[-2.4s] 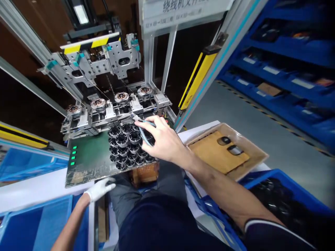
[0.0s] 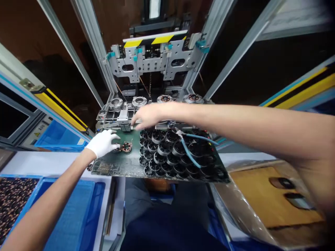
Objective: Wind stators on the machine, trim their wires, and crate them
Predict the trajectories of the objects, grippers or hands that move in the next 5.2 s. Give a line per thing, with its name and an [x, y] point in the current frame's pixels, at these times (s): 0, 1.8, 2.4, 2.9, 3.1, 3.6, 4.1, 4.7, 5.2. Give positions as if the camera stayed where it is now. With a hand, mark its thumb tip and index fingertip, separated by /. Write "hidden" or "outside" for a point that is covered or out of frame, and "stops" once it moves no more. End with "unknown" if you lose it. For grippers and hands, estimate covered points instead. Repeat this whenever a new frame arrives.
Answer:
blue-handled wire cutters: [189, 144] [189, 144] [189, 144] [190, 140] [227, 147] [219, 171] [218, 175] [218, 180] [218, 180]
copper-wound stator: [165, 99] [122, 140] [118, 145] stops
copper-wound stator: [193, 99] [147, 137] [128, 146] stops
unwound steel and black stator: hidden hidden hidden [160, 133] [160, 133] [162, 132] [156, 142] [112, 108] [118, 106]
unwound steel and black stator: hidden hidden hidden hidden hidden hidden [208, 151] [168, 108] [158, 110]
left hand: [120, 145]/[120, 139] [126, 151]/[113, 144] [114, 161]/[112, 156] [166, 152]/[166, 143] [168, 152]/[166, 143] [169, 153]/[172, 145] [171, 155]/[164, 151] [126, 114]/[118, 102] [123, 112]/[116, 97]

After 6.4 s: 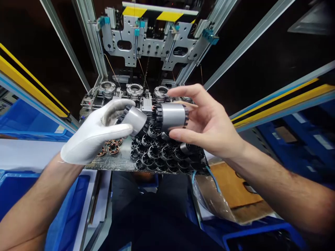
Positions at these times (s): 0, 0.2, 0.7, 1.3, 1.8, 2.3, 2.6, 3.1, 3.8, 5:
unwound steel and black stator: [133, 121] [137, 132] [135, 139] [109, 74] [104, 80] [109, 85] [111, 89] [110, 87] [106, 83] [106, 83]
unwound steel and black stator: [172, 116] [175, 131] [169, 137] [146, 73] [136, 83] [136, 83] [137, 83] [135, 84] stops
unwound steel and black stator: hidden hidden hidden [155, 130] [155, 130] [155, 130] [155, 130] [155, 130] [155, 130] [152, 84]
unwound steel and black stator: hidden hidden hidden [170, 133] [170, 133] [170, 133] [170, 133] [170, 133] hidden [194, 93]
left hand: [140, 128]/[136, 104] [143, 140]/[138, 115] [143, 147]/[141, 118] [118, 83]/[112, 66] [109, 90]/[108, 77] unknown
right hand: [165, 136]/[169, 103] [167, 157]/[169, 117] [169, 161]/[162, 120] [142, 84]/[142, 69] [135, 92]/[132, 82] [135, 91]/[132, 83] [137, 92]/[133, 81] [135, 92]/[131, 83] [161, 130]/[154, 113] [190, 94]/[194, 85]

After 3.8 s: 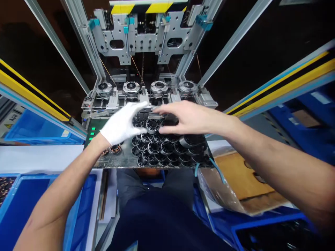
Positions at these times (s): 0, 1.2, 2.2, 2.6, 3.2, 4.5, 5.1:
unwound steel and black stator: [153, 125] [146, 82] [154, 93] [208, 121] [208, 137] [162, 76] [164, 74]
unwound steel and black stator: hidden [190, 85] [193, 89] [273, 120] [275, 148] [194, 78] [193, 77]
left hand: [144, 125]/[144, 100] [150, 87]/[149, 72] [163, 98]/[155, 85] [236, 132]/[208, 99] [234, 151]/[209, 115] [166, 84]/[164, 71] [170, 87]/[166, 73]
right hand: [156, 126]/[149, 110] [185, 87]/[188, 78] [191, 96]/[193, 81] [307, 142]/[296, 94] [291, 171]/[294, 134] [189, 87]/[189, 75] [193, 85]/[189, 74]

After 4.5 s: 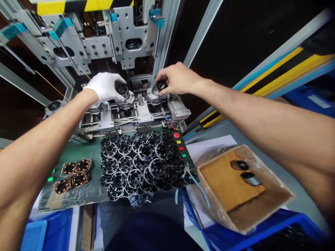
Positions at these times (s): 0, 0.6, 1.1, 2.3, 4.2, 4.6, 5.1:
copper-wound stator: [62, 187] [62, 187] [62, 187] [62, 187] [59, 194] [62, 192] [53, 247]
unwound steel and black stator: [122, 89] [124, 88] [125, 91] [124, 98] stops
unwound steel and black stator: [160, 86] [159, 85] [158, 93] [154, 96] [156, 93] stops
left hand: [127, 99]/[125, 84] [133, 103]/[127, 86] [135, 104]/[127, 84] [52, 117]/[55, 98] [67, 195]/[58, 189] [72, 187]/[64, 184] [70, 229]/[63, 218]
right hand: [157, 97]/[155, 84] [161, 95]/[154, 83] [151, 96]/[151, 88] [154, 114]/[152, 88] [188, 168]/[183, 160] [188, 171]/[180, 163] [194, 177]/[188, 165]

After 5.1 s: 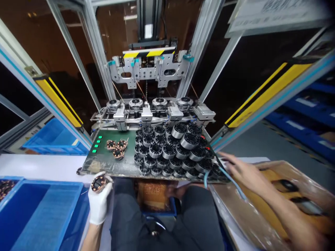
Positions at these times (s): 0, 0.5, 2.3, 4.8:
copper-wound stator: [99, 184] hidden [155, 207] outside
right hand: [227, 161]/[219, 152] [179, 228]/[165, 218] [185, 250]/outside outside

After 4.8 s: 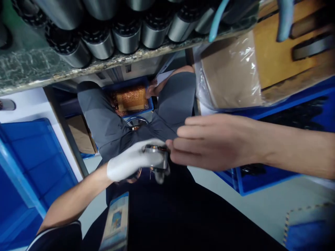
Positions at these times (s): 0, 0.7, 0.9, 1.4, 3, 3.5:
copper-wound stator: [156, 158] [148, 140] [156, 154] [140, 142] outside outside
copper-wound stator: hidden hidden hidden hidden [84, 129] [95, 141]
left hand: [165, 155]/[167, 153] [157, 144]/[158, 132] [159, 147]/[154, 148] [148, 142]/[148, 140] [103, 149]/[101, 116] [121, 160]/[115, 139]
right hand: [175, 142]/[186, 161] [171, 148]/[183, 137] [170, 161]/[186, 153] unknown

